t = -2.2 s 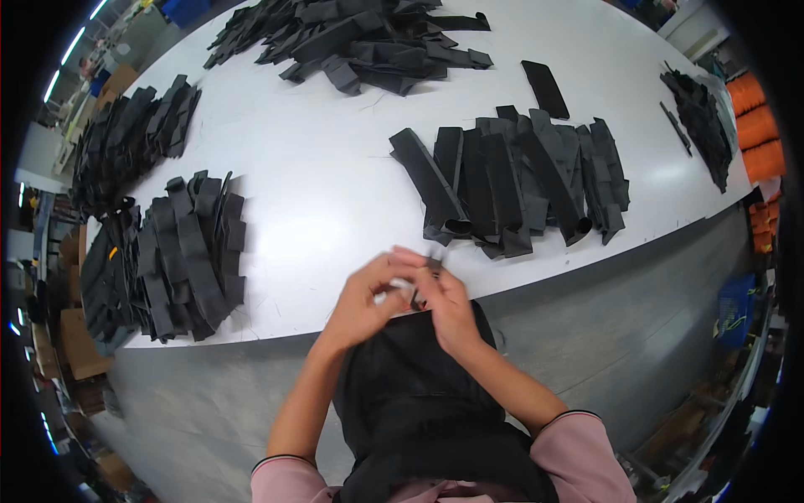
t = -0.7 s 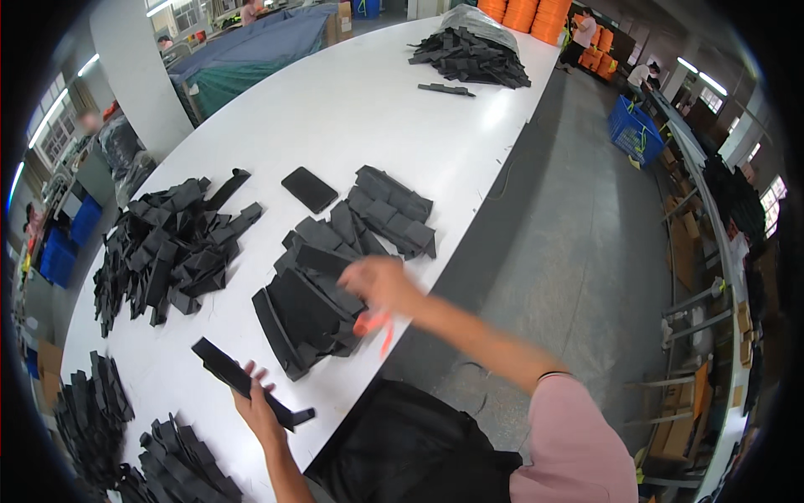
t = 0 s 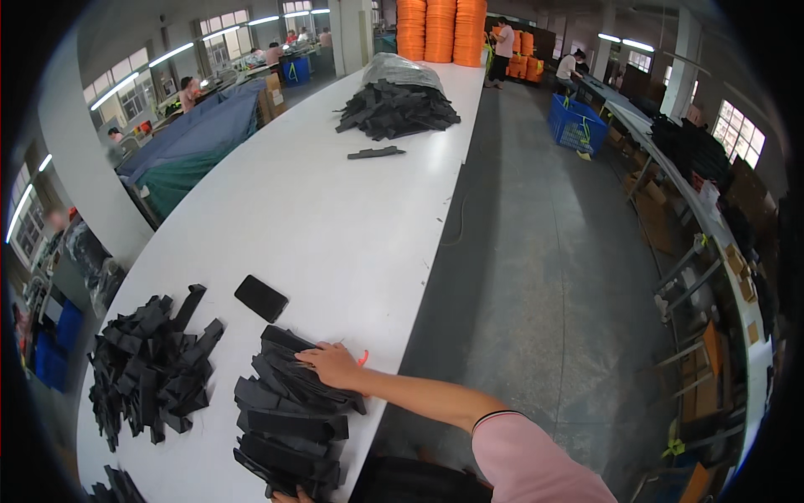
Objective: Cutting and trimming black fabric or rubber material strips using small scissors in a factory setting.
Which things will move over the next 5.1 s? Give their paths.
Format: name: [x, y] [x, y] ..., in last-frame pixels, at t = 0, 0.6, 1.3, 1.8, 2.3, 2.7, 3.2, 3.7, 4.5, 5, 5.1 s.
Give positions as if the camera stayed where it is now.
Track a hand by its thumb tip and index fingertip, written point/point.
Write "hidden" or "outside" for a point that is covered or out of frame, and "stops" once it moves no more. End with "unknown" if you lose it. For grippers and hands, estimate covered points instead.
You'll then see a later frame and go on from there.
black fabric strip with gray loops: [259, 488] [267, 486] outside outside outside outside outside outside outside outside outside
small thread snips with orange cord: [352, 360] [293, 494] outside outside outside outside outside outside outside outside outside
left hand: [299, 483]/[278, 481] outside/[280, 496] outside outside outside outside outside outside outside stops
right hand: [314, 367]/[302, 356] outside/[277, 481] outside outside/[289, 502] outside outside outside outside outside outside outside

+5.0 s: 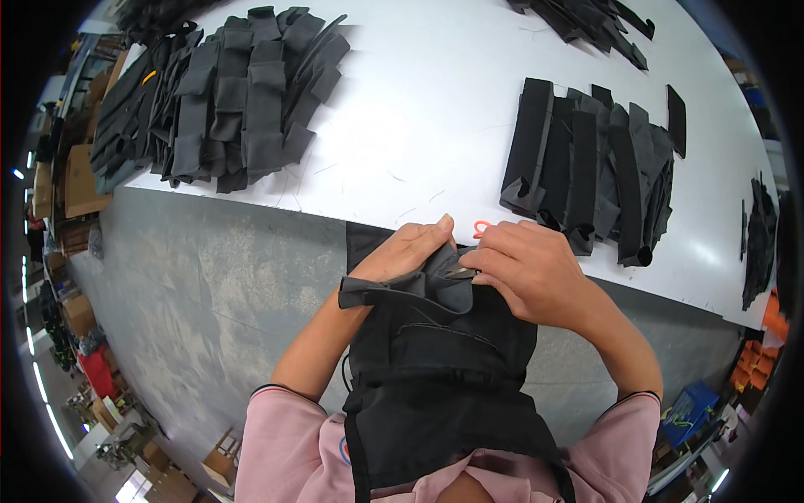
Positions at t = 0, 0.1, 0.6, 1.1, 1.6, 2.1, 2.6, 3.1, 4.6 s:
black fabric strip with gray loops: [417, 287] [417, 287] [419, 285] [430, 283] [484, 234] [446, 214] [438, 208] [423, 194] [430, 207]
small thread snips with orange cord: [467, 273] [466, 275] [458, 274] [489, 280] [511, 282] [488, 267] [481, 263] [469, 244] [453, 257]
left hand: [451, 214]/[452, 262] [451, 216]/[449, 263] [454, 216]/[451, 265] [456, 217]/[450, 257] [466, 267]/[461, 224] [448, 260]/[429, 220] [445, 252]/[421, 216] [437, 220]/[444, 200] [412, 215]/[446, 195]
right hand: [481, 280]/[475, 263] [479, 280]/[473, 263] [477, 280]/[472, 268] [489, 275]/[481, 257] [502, 264]/[493, 255] [491, 280]/[495, 256] [485, 274]/[488, 253] [458, 259]/[468, 238] [454, 264]/[458, 245]

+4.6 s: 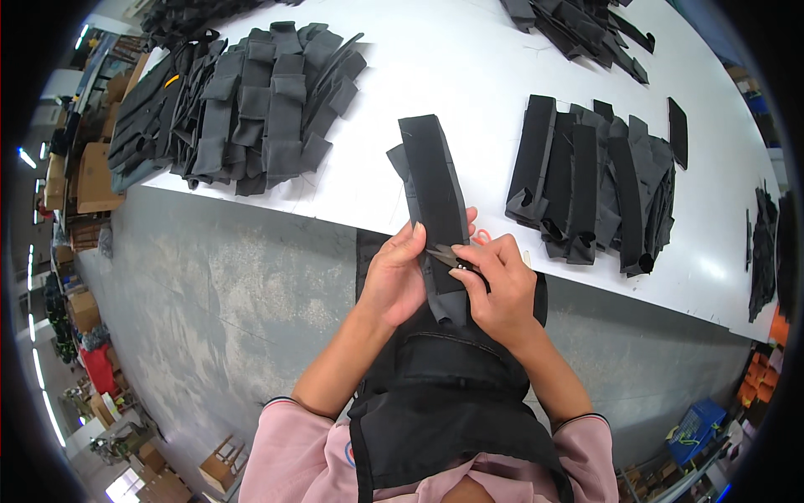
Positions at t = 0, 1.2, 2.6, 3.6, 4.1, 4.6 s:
black fabric strip with gray loops: [436, 214] [430, 233] [417, 246] [430, 273] [435, 277] [440, 277]
small thread snips with orange cord: [457, 262] [479, 271] [449, 299] [480, 253] [491, 265] [470, 261]
left hand: [419, 221]/[452, 204] [411, 222]/[439, 223] [417, 243]/[428, 269] [444, 264]/[442, 245] [453, 272]/[448, 245] [458, 280]/[456, 246]
right hand: [459, 269]/[462, 250] [472, 278]/[479, 262] [443, 303]/[449, 287] [481, 262]/[485, 241] [489, 268]/[491, 252] [477, 266]/[479, 248]

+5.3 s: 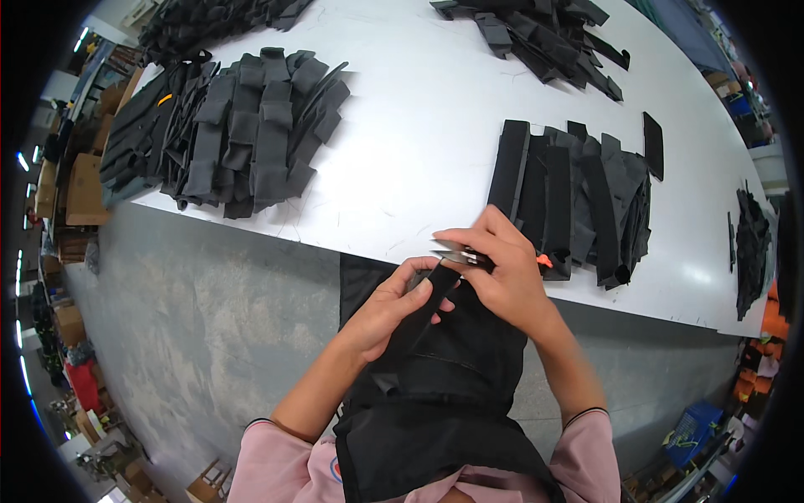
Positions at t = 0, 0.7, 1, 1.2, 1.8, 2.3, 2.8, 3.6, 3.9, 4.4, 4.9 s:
black fabric strip with gray loops: [418, 314] [352, 324] [346, 350] [342, 346] [337, 347] [309, 352] [310, 348] [300, 350] [291, 344] stops
small thread snips with orange cord: [465, 257] [358, 263] [349, 302] [356, 306] [366, 313] [354, 284] [330, 296] [328, 270] [344, 314] [327, 321] [323, 321]
left hand: [429, 280]/[440, 263] [370, 338]/[347, 313] [364, 369]/[345, 337] [359, 363]/[344, 334] [360, 352]/[338, 339] [338, 357]/[313, 346] [334, 360]/[316, 342] [327, 356]/[307, 340] [317, 352]/[297, 344] stops
right hand: [459, 259]/[455, 238] [351, 283]/[366, 281] [347, 320]/[351, 321] [351, 324]/[355, 322] [355, 324]/[360, 325] [339, 308]/[343, 309] [323, 330]/[330, 324] [320, 289]/[330, 294] [345, 324]/[329, 302] [334, 326]/[310, 311] [330, 325]/[306, 312]

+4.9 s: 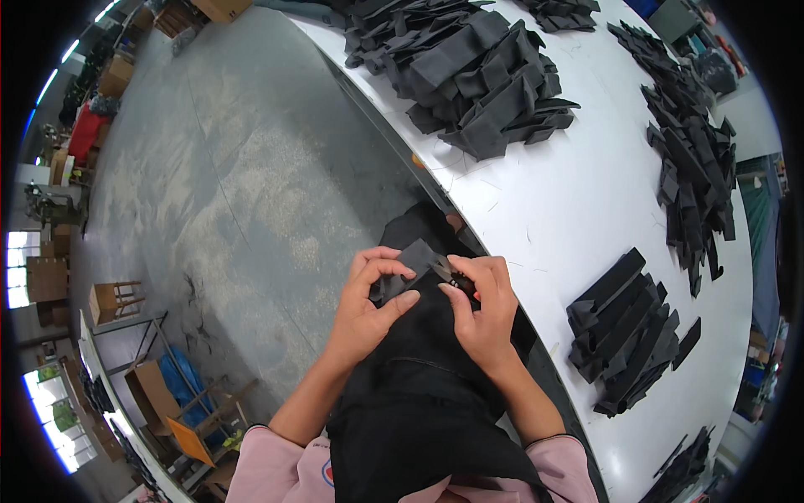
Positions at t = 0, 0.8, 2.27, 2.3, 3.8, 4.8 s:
black fabric strip with gray loops: [404, 269] [381, 268] [376, 273] [384, 272] [376, 314] [371, 286]
small thread snips with orange cord: [455, 278] [447, 283] [436, 278] [437, 283] [441, 295] [437, 227]
left hand: [416, 299]/[407, 276] [398, 289]/[398, 274] [388, 284]/[388, 259] [380, 281]/[382, 257] [355, 270]/[385, 247] [357, 285]/[378, 258]
right hand: [450, 283]/[455, 260] [440, 286]/[448, 262] [431, 251]/[426, 229] [435, 255]/[431, 233] [420, 268]/[422, 245] [413, 226]/[411, 212]

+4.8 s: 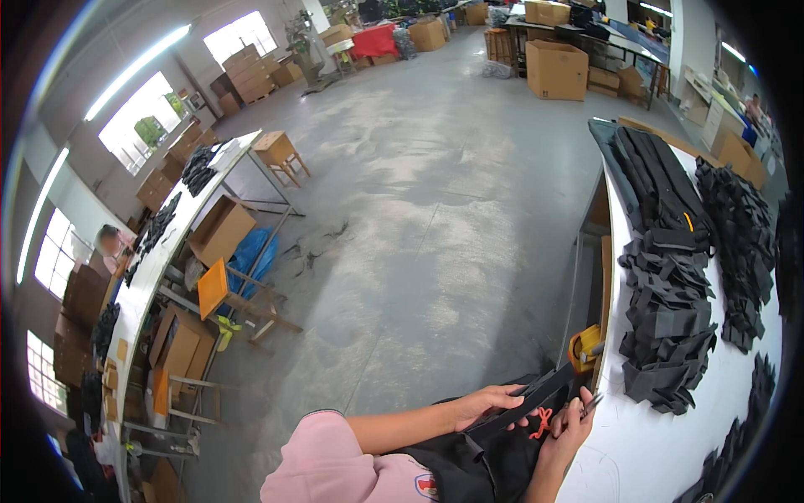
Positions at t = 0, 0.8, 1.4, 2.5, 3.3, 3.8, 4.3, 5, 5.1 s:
black fabric strip with gray loops: [521, 405] [543, 431] [543, 431] [549, 431] [375, 376] [429, 374] [393, 351] [402, 357] [401, 357]
small thread snips with orange cord: [582, 411] [544, 472] [560, 465] [563, 465] [508, 418] [502, 411] [506, 403] [413, 349] [416, 348]
left hand: [523, 399]/[537, 394] [549, 419]/[559, 423] [547, 440]/[560, 408] [530, 450]/[554, 413] [368, 349]/[375, 357] [439, 375]/[432, 369] [378, 328]/[396, 334] [391, 339]/[414, 344] [390, 342]/[412, 345]
right hand: [574, 399]/[578, 390] [542, 456]/[552, 451] [549, 449]/[558, 455] [560, 451]/[560, 445] [492, 414]/[485, 414] [485, 410]/[474, 413] [492, 392]/[482, 393] [403, 349]/[405, 335] [405, 350]/[406, 335]

